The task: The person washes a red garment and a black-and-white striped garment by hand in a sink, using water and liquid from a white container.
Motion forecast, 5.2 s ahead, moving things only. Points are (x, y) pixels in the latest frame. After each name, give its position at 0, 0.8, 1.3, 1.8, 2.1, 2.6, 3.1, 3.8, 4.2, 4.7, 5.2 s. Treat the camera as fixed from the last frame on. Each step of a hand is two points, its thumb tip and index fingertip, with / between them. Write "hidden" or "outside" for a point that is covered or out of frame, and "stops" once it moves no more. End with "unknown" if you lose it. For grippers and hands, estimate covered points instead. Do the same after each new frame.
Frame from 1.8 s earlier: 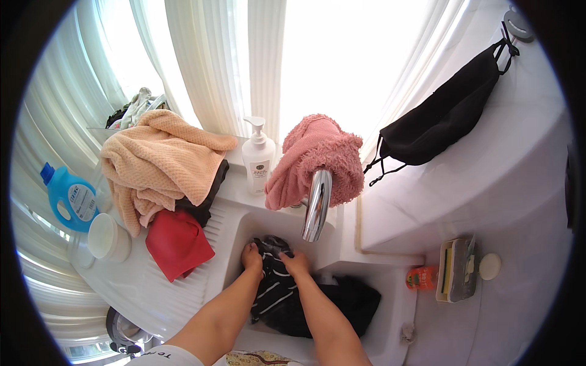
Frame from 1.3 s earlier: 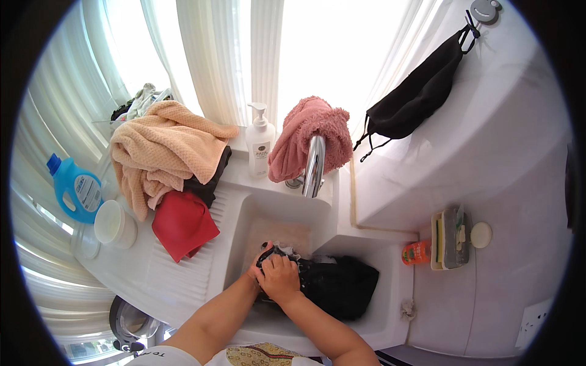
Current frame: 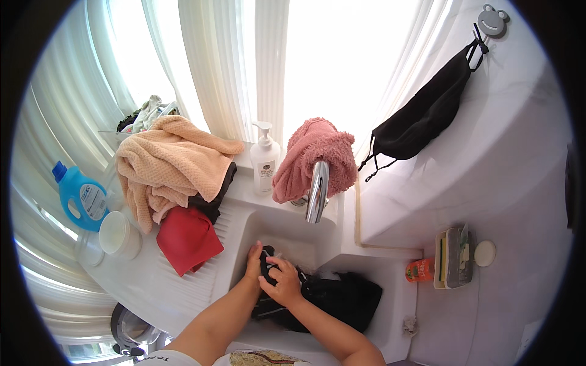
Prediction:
black-and-white striped garment: (273, 285) (279, 303) (289, 276) (285, 289) (278, 289) (281, 263) (283, 273) (284, 296) (278, 300) (274, 295) (281, 296)
left hand: (258, 245)/(268, 247) (263, 267)/(269, 267) (245, 214)/(257, 214) (246, 296)/(247, 293) (251, 328)/(248, 320) (227, 209)/(230, 213) (267, 282)/(263, 286) (276, 277)/(267, 270) (263, 249)/(278, 261) (266, 249)/(276, 256) (280, 273)/(273, 256)
right hand: (262, 278)/(272, 277) (297, 296)/(306, 285) (354, 268)/(358, 254) (324, 329)/(334, 316) (299, 307)/(304, 289) (354, 232)/(353, 221) (311, 284)/(310, 278) (285, 267)/(288, 265) (268, 274)/(271, 266) (263, 270)/(270, 267) (278, 266)/(288, 252)

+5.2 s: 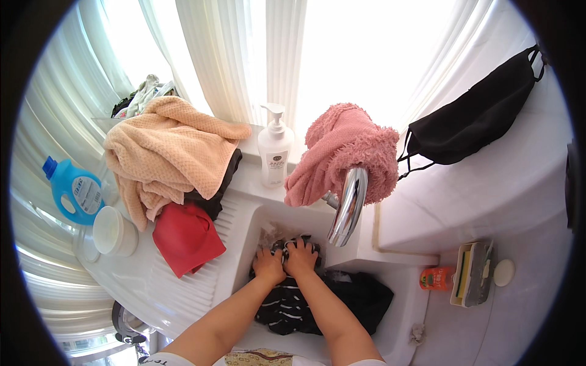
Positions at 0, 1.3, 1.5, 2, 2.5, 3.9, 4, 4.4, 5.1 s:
black-and-white striped garment: (285, 293) (279, 302) (289, 285) (287, 282) (279, 301) (278, 299) (277, 304) (277, 306) (287, 286)
left hand: (284, 269)/(277, 250) (262, 254)/(270, 260) (271, 243)/(267, 237) (269, 232)/(274, 230) (266, 250)/(275, 250) (269, 239)/(277, 247) (272, 243)/(279, 250) (270, 252)/(279, 261) (283, 254)/(279, 234)
right hand: (282, 259)/(294, 244) (257, 280)/(264, 273) (308, 238)/(322, 233) (287, 246)/(291, 243) (268, 268)/(276, 270) (269, 272)/(274, 261) (270, 271)/(276, 261) (263, 276)/(270, 273) (291, 257)/(302, 239)

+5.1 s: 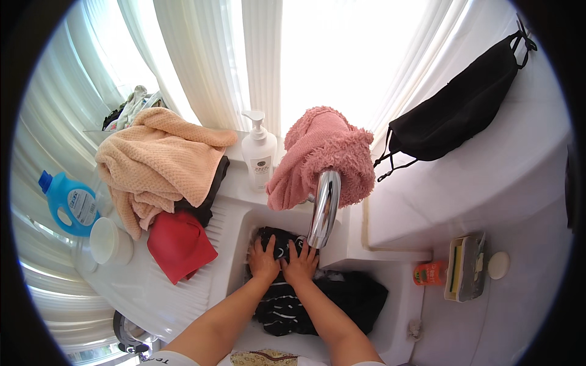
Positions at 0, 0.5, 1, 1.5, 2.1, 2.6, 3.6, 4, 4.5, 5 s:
black-and-white striped garment: (281, 288) (276, 296) (267, 303) (279, 299) (279, 292) (277, 302) (283, 271) (280, 290) (280, 284) (277, 295)
left hand: (276, 257)/(270, 238) (258, 234)/(269, 241) (253, 251)/(262, 260) (267, 249)/(274, 254) (278, 245)/(273, 236) (265, 251)/(275, 256) (273, 273)/(275, 270) (283, 273)/(268, 253) (273, 252)/(262, 239) (265, 254)/(280, 255)
right hand: (283, 259)/(293, 241) (264, 270)/(270, 258) (251, 287)/(260, 282) (277, 257)/(285, 257) (286, 252)/(292, 243) (270, 265)/(279, 264) (292, 283)/(302, 278) (289, 275)/(297, 263) (282, 252)/(296, 240) (275, 263)/(284, 257)

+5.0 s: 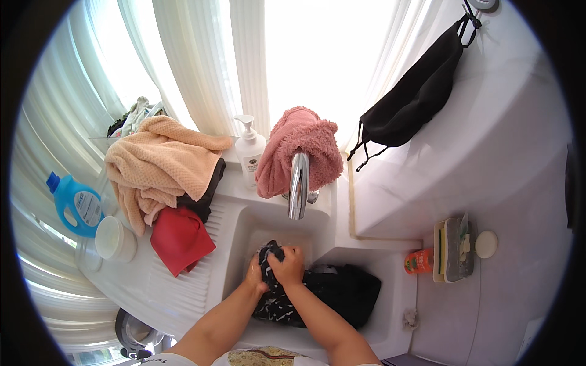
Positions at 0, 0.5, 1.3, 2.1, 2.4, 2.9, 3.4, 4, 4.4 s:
black-and-white striped garment: (274, 289) (273, 280) (274, 291) (274, 282) (277, 288) (273, 292) (265, 299) (277, 291) (273, 294)
left hand: (261, 250)/(275, 250) (260, 240)/(254, 238) (251, 237)/(270, 243) (261, 242)/(260, 241) (271, 261)/(266, 244) (258, 239)/(266, 241) (260, 250)/(266, 257) (274, 256)/(270, 245) (257, 238)/(268, 240)
right hand: (270, 257)/(279, 252) (290, 246)/(298, 238) (267, 266)/(272, 257) (288, 246)/(294, 240) (279, 259)/(283, 247) (264, 269)/(268, 261) (258, 267)/(267, 271) (281, 257)/(285, 246) (262, 269)/(267, 261)

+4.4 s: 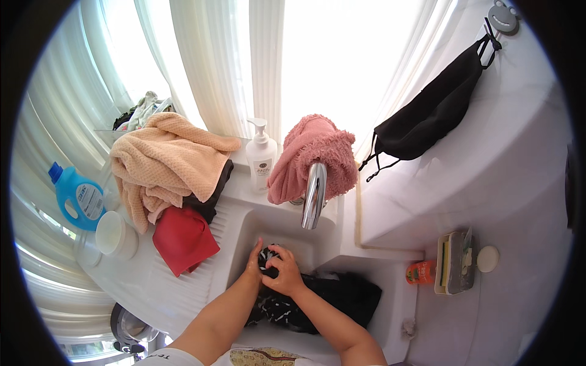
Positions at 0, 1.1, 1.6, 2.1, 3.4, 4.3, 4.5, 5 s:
black-and-white striped garment: (274, 298) (277, 290) (277, 292) (274, 299) (273, 298) (283, 319) (291, 325) (288, 291)
left hand: (261, 242)/(272, 244) (275, 247)/(267, 245) (273, 247)/(271, 246) (267, 256)/(275, 261) (252, 243)/(273, 247) (311, 289)/(286, 249) (293, 314)/(277, 267) (261, 265)/(256, 253)
right hand: (265, 273)/(270, 266) (285, 259)/(292, 250) (282, 255)/(289, 246) (269, 263)/(277, 263) (254, 278)/(264, 270) (285, 298)/(291, 267) (295, 306)/(296, 282) (314, 264)/(328, 251)

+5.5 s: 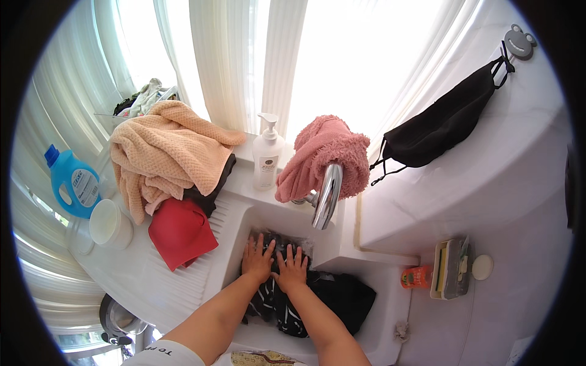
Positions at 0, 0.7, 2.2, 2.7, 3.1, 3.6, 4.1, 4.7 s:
black-and-white striped garment: (277, 288) (275, 292) (275, 290) (273, 297) (277, 297) (276, 296) (272, 294) (276, 300)
left hand: (272, 259)/(273, 240) (246, 246)/(260, 248) (268, 253)/(270, 241) (263, 249)/(273, 251) (266, 248)/(273, 254) (273, 259)/(270, 244) (253, 241)/(271, 249) (268, 253)/(274, 259)
right hand: (274, 273)/(280, 251) (268, 271)/(268, 261) (281, 265)/(288, 246) (264, 265)/(273, 260) (275, 253)/(283, 253) (280, 264)/(282, 247) (257, 279)/(259, 269) (272, 259)/(279, 262)

